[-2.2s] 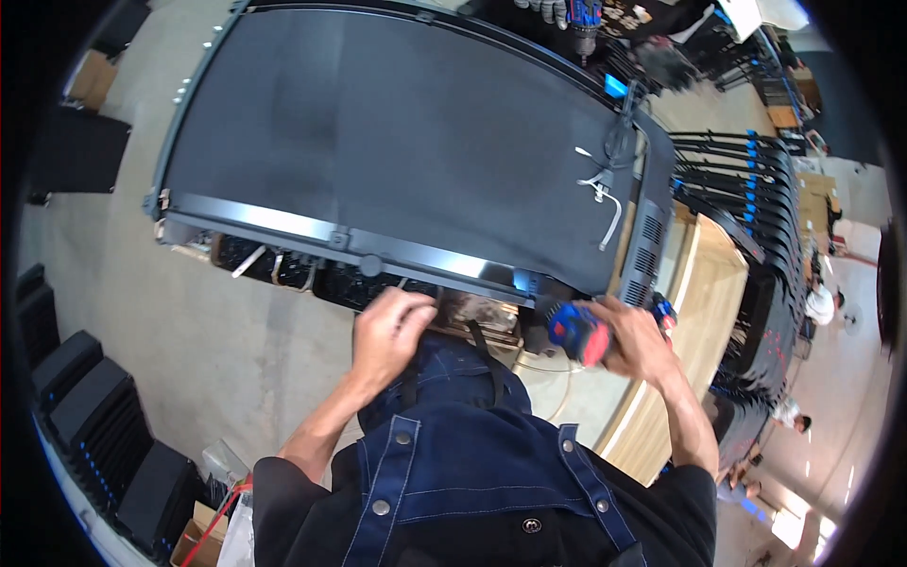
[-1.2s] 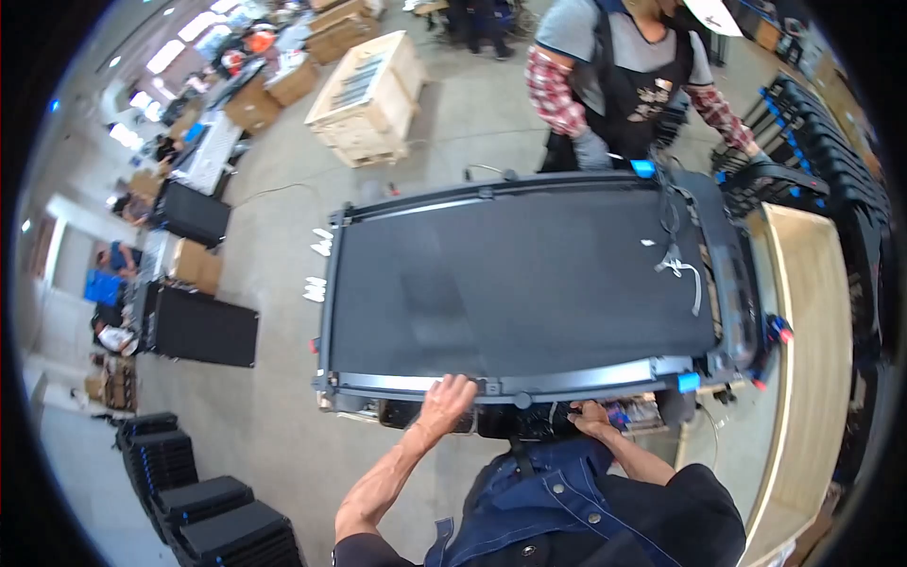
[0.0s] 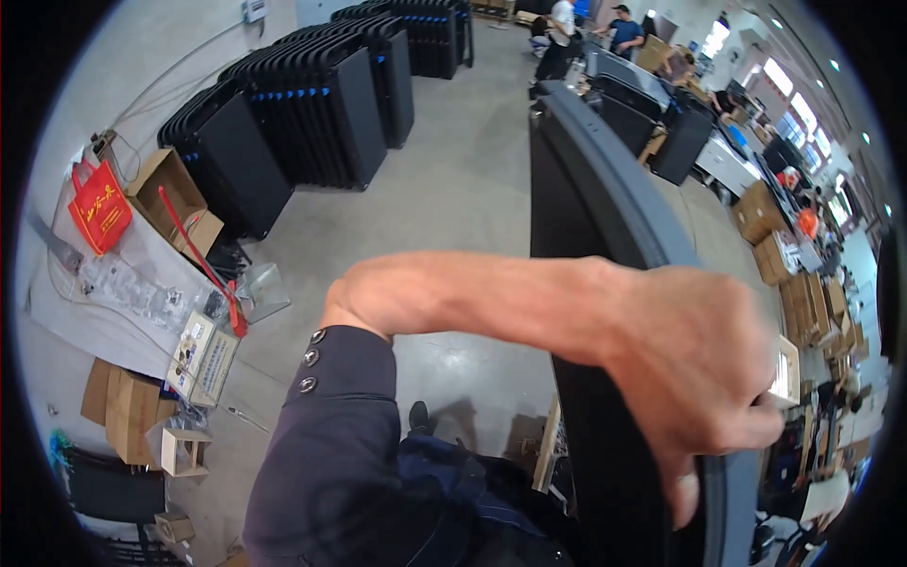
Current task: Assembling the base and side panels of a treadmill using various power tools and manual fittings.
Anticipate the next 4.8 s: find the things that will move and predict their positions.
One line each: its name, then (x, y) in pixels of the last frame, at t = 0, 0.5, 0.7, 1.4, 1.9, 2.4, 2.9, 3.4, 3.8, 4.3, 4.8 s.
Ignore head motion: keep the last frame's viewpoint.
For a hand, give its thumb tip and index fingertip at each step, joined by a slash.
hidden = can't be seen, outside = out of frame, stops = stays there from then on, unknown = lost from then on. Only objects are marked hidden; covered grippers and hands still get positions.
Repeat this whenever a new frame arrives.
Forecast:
assembled black treadmill base: (638, 326) (554, 221) (587, 203) (454, 140) (420, 125) (365, 123) (360, 123) (360, 123) hidden hidden hidden
left hand: (662, 508)/(725, 388) (612, 149)/(624, 137) (516, 101)/(527, 112) (384, 117)/(382, 116) (349, 113)/(351, 115) (335, 103)/(335, 105) (329, 120)/(331, 119) (376, 159)/(375, 165) (413, 197)/(406, 198) (511, 281)/(507, 284) (535, 364)/(530, 365)
right hand: (566, 399)/(555, 392) (544, 262)/(530, 264) (540, 194)/(525, 196) (457, 71)/(447, 74) (420, 75)/(417, 76) (383, 65)/(380, 69) (374, 73)/(374, 83) (450, 189)/(449, 196) (456, 249)/(450, 253) (440, 357)/(436, 358) (534, 522)/(534, 528)

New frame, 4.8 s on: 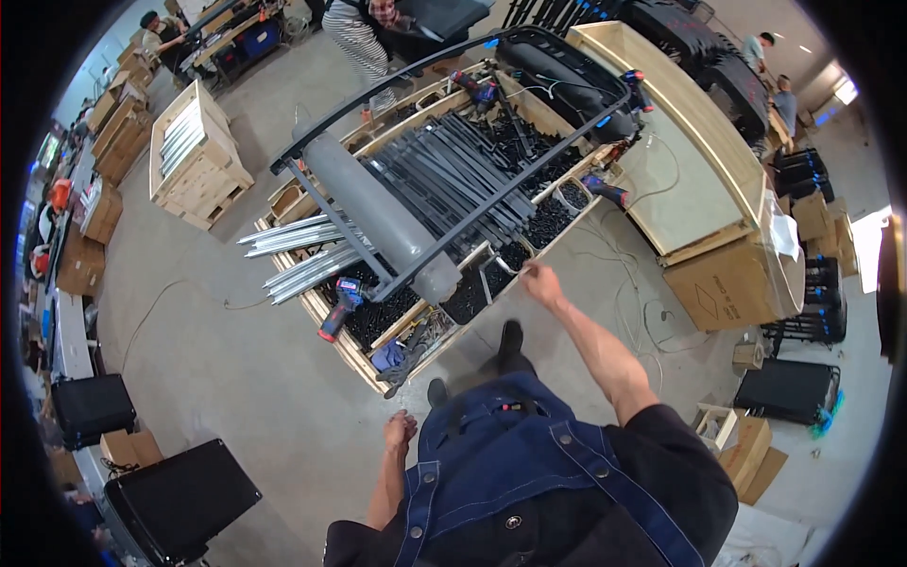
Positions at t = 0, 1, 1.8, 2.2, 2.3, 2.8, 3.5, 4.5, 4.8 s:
flat black strip: hidden (529, 210) (490, 112) (474, 141) (472, 141) (474, 150) hidden hidden hidden
treadmill deck board with belt: (446, 17) (446, 17) (428, 109) (446, 101) (446, 101) (443, 98) (441, 131) (435, 160) (434, 160)
left hand: (403, 413)/(407, 414) (499, 291)/(498, 293) (462, 174)/(457, 172) (479, 167)/(456, 170) (458, 135)/(430, 146) (392, 95)/(397, 106) (426, 198)/(428, 199) (431, 250)/(445, 261) (422, 274)/(430, 260)
right hand: (520, 278)/(522, 270) (546, 222)/(543, 229) (524, 135)/(508, 125) (483, 147)/(473, 138) (482, 147)/(473, 142) (478, 150)/(467, 147) (585, 92)/(576, 88) (597, 101)/(603, 114) (600, 102)/(598, 114)

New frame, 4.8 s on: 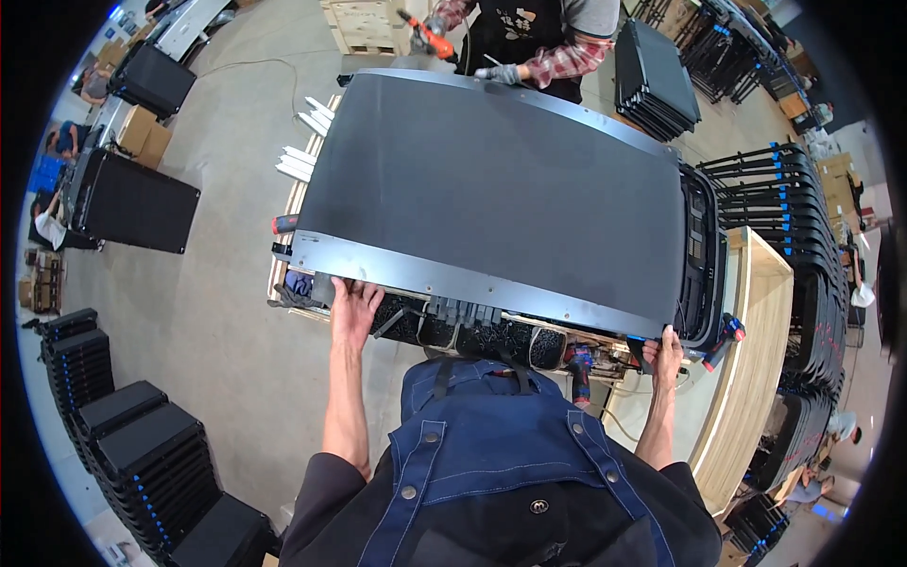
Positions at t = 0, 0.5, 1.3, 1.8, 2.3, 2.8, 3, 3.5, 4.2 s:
treadmill deck board with belt: (496, 198) (512, 211) (493, 198) (524, 222) (496, 206) stops
black pneumatic screwdriver: hidden hidden (695, 368) (670, 383) (684, 400) (681, 458) (645, 446) (612, 377) (607, 340)
small black bolt: hidden hidden hidden hidden hidden hidden hidden (466, 337) (527, 354)
left hand: (338, 273)/(364, 269) (327, 268)/(350, 258) (354, 249)/(378, 251) (371, 300)/(396, 312) (419, 347)/(413, 351) (385, 306)/(383, 302) (389, 308)/(387, 303) (458, 339)/(465, 336) (523, 357)/(520, 350)
right hand: (671, 326)/(660, 330) (667, 321)/(657, 322) (680, 377)/(676, 371) (645, 369)/(646, 369) (684, 391)/(682, 391) (699, 459)/(692, 442) (669, 441)/(659, 424) (630, 367)/(635, 334) (619, 326)/(621, 300)

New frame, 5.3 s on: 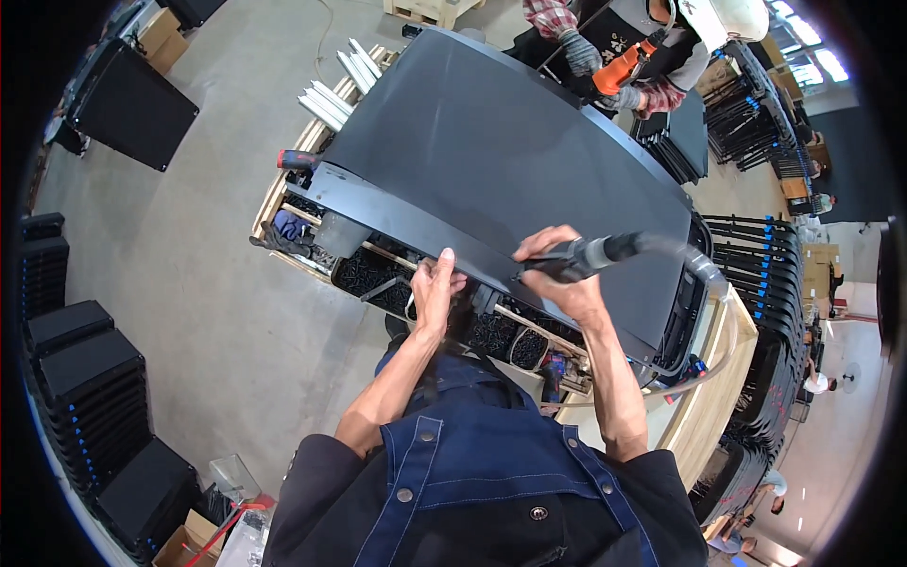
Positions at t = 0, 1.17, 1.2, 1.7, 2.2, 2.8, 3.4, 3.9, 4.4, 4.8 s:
black pneumatic screwdriver: (574, 259) (577, 278) stops
small silver wrench: (380, 288) (385, 348) (388, 355) (393, 392) (419, 397) (496, 379) (468, 368) (480, 325) (483, 317) (492, 318)
small nut: hidden hidden hidden hidden (441, 323) (510, 356) hidden hidden hidden hidden
left hand: (449, 251)/(452, 261) (398, 325)/(400, 317) (401, 331)/(402, 327) (402, 345)/(411, 353) (418, 350)/(425, 350) (499, 363)/(503, 347) (492, 315)/(488, 322) (510, 280)/(511, 286) (506, 278)/(503, 273) (512, 278)/(508, 270)
right hand: (523, 280)/(530, 251) (430, 317)/(432, 315) (431, 317)/(433, 315) (429, 315)/(430, 314) (443, 328)/(442, 323) (515, 365)/(523, 357) (543, 317)/(563, 288) (539, 297)/(559, 231) (538, 281)/(559, 244) (540, 281)/(562, 253)

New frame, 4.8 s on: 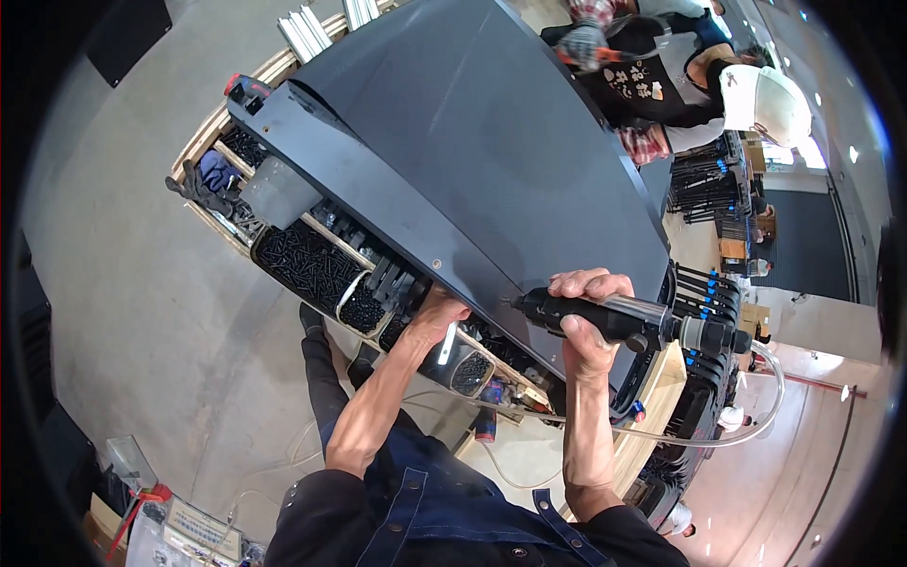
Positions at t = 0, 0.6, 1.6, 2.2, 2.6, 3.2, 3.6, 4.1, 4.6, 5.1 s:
treadmill deck board with belt: (482, 177) (482, 177) (478, 176) (497, 212) stops
black pneumatic screwdriver: (602, 318) (599, 328) (598, 324) (561, 466) (607, 512) (557, 423) (570, 427) stops
small silver wrench: (448, 342) (446, 341) hidden hidden hidden hidden hidden hidden hidden (305, 263)
orange pneumatic screwdriver: hidden hidden hidden hidden hidden (550, 412) (550, 412) (523, 421) (555, 445) (579, 489)
left hand: (478, 295)/(473, 285) (473, 289)/(473, 286) (312, 188)/(349, 188) (265, 144)/(301, 144) (260, 140)/(295, 152) (389, 362)/(376, 365) (396, 378)/(381, 377) (417, 342)/(417, 331) (410, 350)/(415, 334) (398, 342)/(410, 333)
right hand: (563, 322)/(595, 290) (559, 344)/(589, 279) (566, 296)/(601, 276) (536, 455)/(544, 459) (607, 499)/(604, 505) (550, 418)/(554, 421) (563, 458)/(555, 454) (508, 408)/(514, 405) (538, 432)/(542, 429) (593, 493)/(584, 485)

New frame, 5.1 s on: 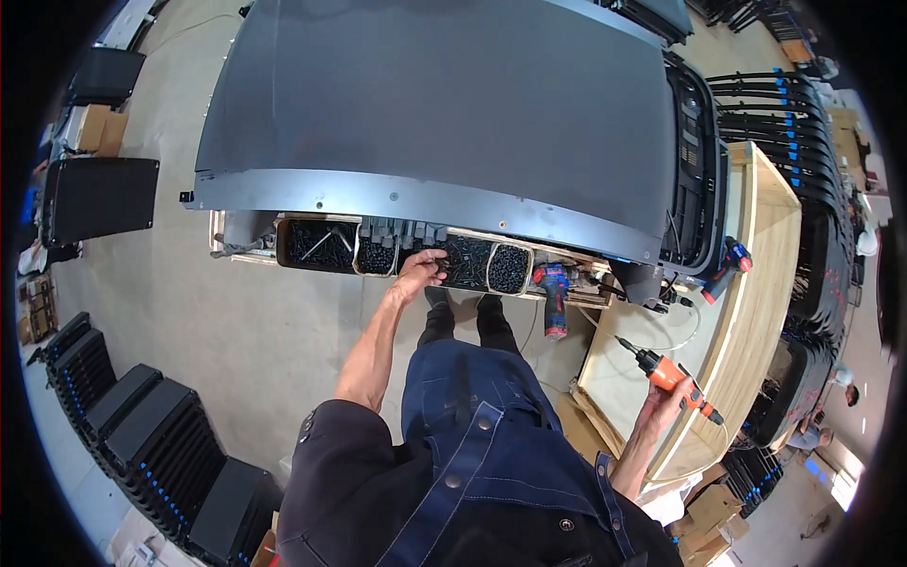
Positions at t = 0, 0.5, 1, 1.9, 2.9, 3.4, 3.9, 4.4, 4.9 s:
treadmill deck board with belt: (439, 113) (439, 113) (439, 113) (439, 113) (439, 113) (439, 113) (439, 113) (429, 82) (436, 83)
orange pneumatic screwdriver: (670, 378) (671, 422) (649, 396) (708, 356) (761, 319) (705, 317) (662, 317) (574, 329) (541, 347)
small black screw: (441, 265) (446, 265) (466, 276) (588, 311) hidden hidden hidden hidden hidden
left hand: (435, 267)/(445, 254) (443, 251)/(448, 251) (456, 272)/(465, 264) (583, 307)/(586, 301) (652, 258)/(658, 272) (596, 317)/(594, 327) (356, 259)/(370, 251) (253, 195)/(278, 187) (254, 200)/(278, 193)
right hand: (691, 382)/(683, 371) (697, 421)/(690, 402) (657, 388)/(668, 358) (700, 341)/(712, 318) (745, 309)/(760, 276) (720, 306)/(721, 281) (669, 303)/(674, 277) (585, 314)/(596, 285) (541, 330)/(567, 296)

